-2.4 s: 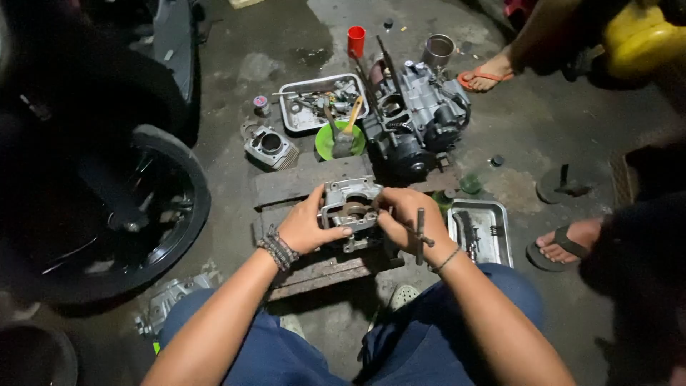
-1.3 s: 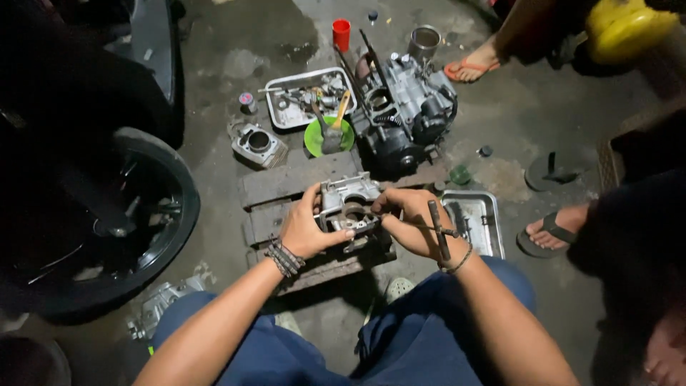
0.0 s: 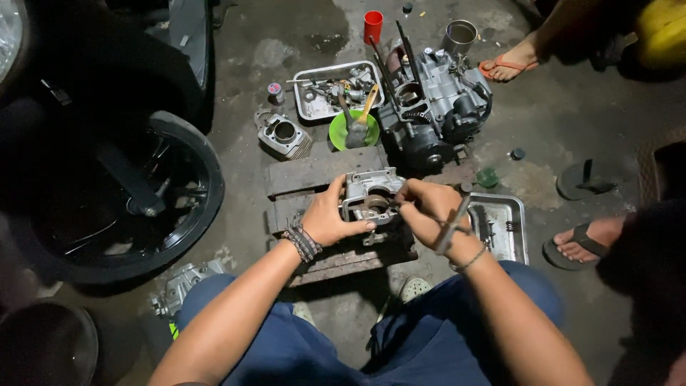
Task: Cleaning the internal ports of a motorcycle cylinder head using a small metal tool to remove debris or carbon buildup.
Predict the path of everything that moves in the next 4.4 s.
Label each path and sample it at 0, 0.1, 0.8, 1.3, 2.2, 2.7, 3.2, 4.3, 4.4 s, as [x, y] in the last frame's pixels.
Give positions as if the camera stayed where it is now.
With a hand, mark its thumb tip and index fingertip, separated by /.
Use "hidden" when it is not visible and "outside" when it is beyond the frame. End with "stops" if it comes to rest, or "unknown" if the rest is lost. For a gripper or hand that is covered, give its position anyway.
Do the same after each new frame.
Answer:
metal T-handle tool: [431, 218] [414, 219] [408, 223] [405, 217] [403, 218] [399, 220] [394, 219] [405, 229] [413, 225]
right hand: [406, 206]/[401, 208] [397, 204]/[389, 204] [380, 208]/[376, 207] [380, 203]/[377, 204] [380, 205]/[376, 203] [388, 202]/[381, 199] [373, 202]/[374, 203] [379, 213]/[377, 210] [378, 216]/[372, 212]

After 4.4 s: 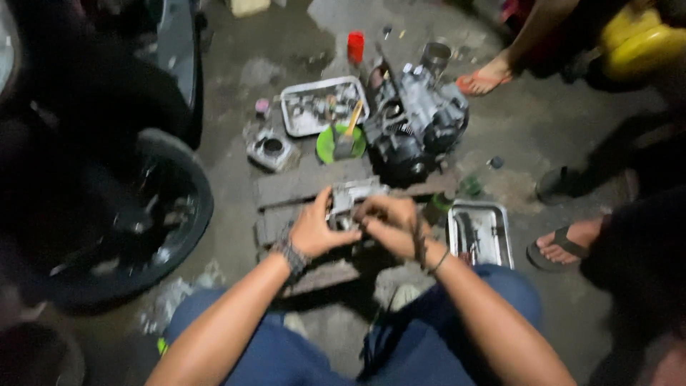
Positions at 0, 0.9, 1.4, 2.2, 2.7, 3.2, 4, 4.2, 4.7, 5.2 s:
silver cylinder head: [355, 205] [352, 215] [329, 208] [328, 215] stops
metal T-handle tool: [399, 228] [392, 237] [376, 259] [364, 274] [369, 265] [366, 275] [369, 265] [360, 274] [367, 265] [365, 272]
left hand: [364, 235]/[332, 186] [357, 246]/[327, 194] [341, 240]/[295, 197] [342, 251]/[295, 204] stops
right hand: [365, 221]/[359, 217] [376, 225]/[372, 225] [355, 246]/[349, 242] [346, 256]/[345, 256] [351, 246]/[345, 245] [339, 259]/[333, 256] [351, 246]/[344, 243] [338, 263]/[331, 260] [350, 244]/[344, 245] [342, 262]/[338, 256]

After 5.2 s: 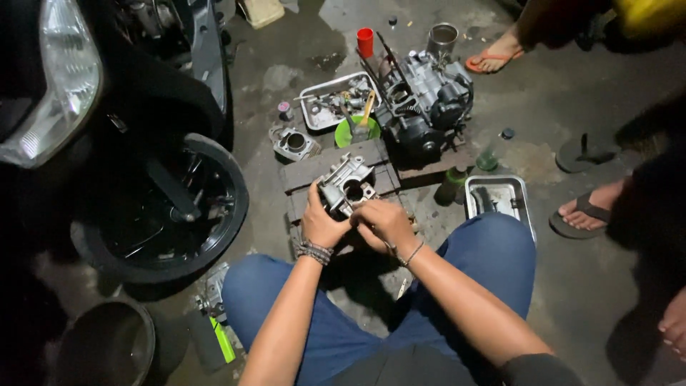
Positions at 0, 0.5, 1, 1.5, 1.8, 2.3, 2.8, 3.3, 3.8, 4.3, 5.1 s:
metal T-handle tool: [378, 229] [380, 222] [376, 224] [377, 232] [379, 232] [374, 233] [373, 229] [374, 228] [378, 222] [373, 224] [405, 215]
right hand: [358, 222]/[353, 218] [362, 214]/[357, 210] [361, 212]/[354, 210] [353, 224]/[346, 225] [355, 221]/[349, 221] [350, 220]/[341, 219] [351, 211]/[344, 209] [350, 213]/[344, 208] [354, 209]/[348, 207] [347, 210]/[341, 211] [383, 200]/[379, 195]

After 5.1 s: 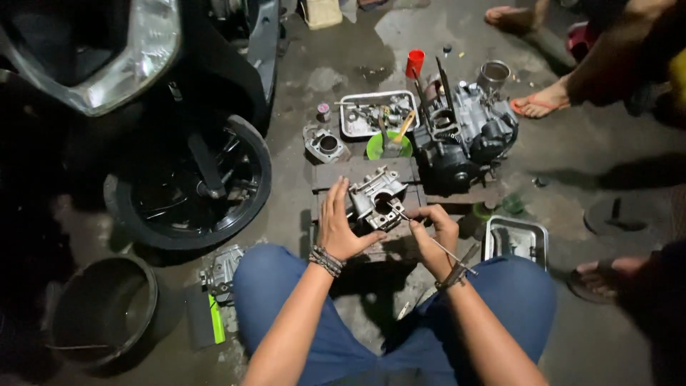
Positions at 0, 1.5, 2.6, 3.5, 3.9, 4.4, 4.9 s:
metal T-handle tool: [433, 240] [422, 233] [411, 246] [413, 236] [415, 224] [411, 224] [409, 222]
left hand: [388, 238]/[348, 180] [373, 219]/[366, 215] [386, 230]/[346, 187] stops
right hand: [413, 221]/[411, 215] [458, 242]/[433, 232] [409, 250]/[399, 233] [416, 247]/[409, 231] [421, 236]/[410, 214] [417, 240]/[404, 218] [416, 234]/[404, 215]

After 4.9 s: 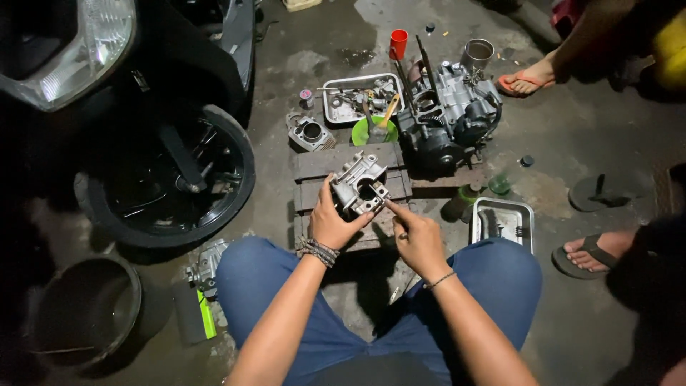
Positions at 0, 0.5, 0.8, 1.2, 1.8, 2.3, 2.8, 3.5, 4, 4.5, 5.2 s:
metal T-handle tool: [392, 210] [388, 213] [393, 213] [393, 213] [387, 217] [392, 213] [387, 220] [393, 217] [390, 220] stops
right hand: [400, 221]/[387, 203] [391, 228]/[378, 204] [395, 224]/[381, 202] [396, 228]/[384, 204] [394, 235]/[380, 211] [401, 235]/[388, 211] [394, 235]/[384, 216] [399, 233]/[386, 212] [396, 239]/[385, 217] [392, 242]/[380, 222] [397, 236]/[384, 218]

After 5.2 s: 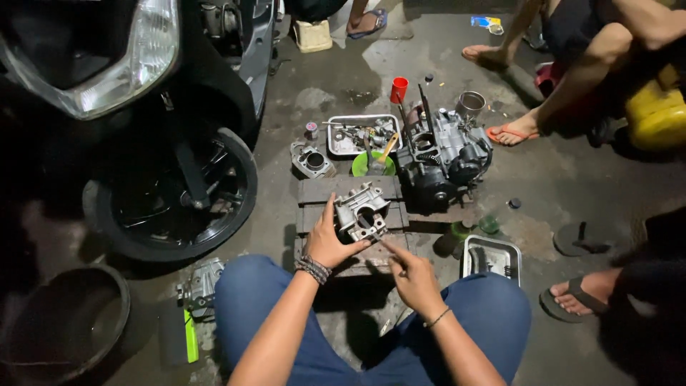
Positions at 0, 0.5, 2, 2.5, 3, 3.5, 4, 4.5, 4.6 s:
right hand: [395, 261]/[383, 243] [394, 263]/[384, 241] [382, 272]/[379, 242] [379, 272]/[377, 241] [376, 272]/[371, 247] [381, 269]/[377, 247] [389, 261]/[387, 238] [381, 267]/[378, 242] [387, 262]/[385, 237]

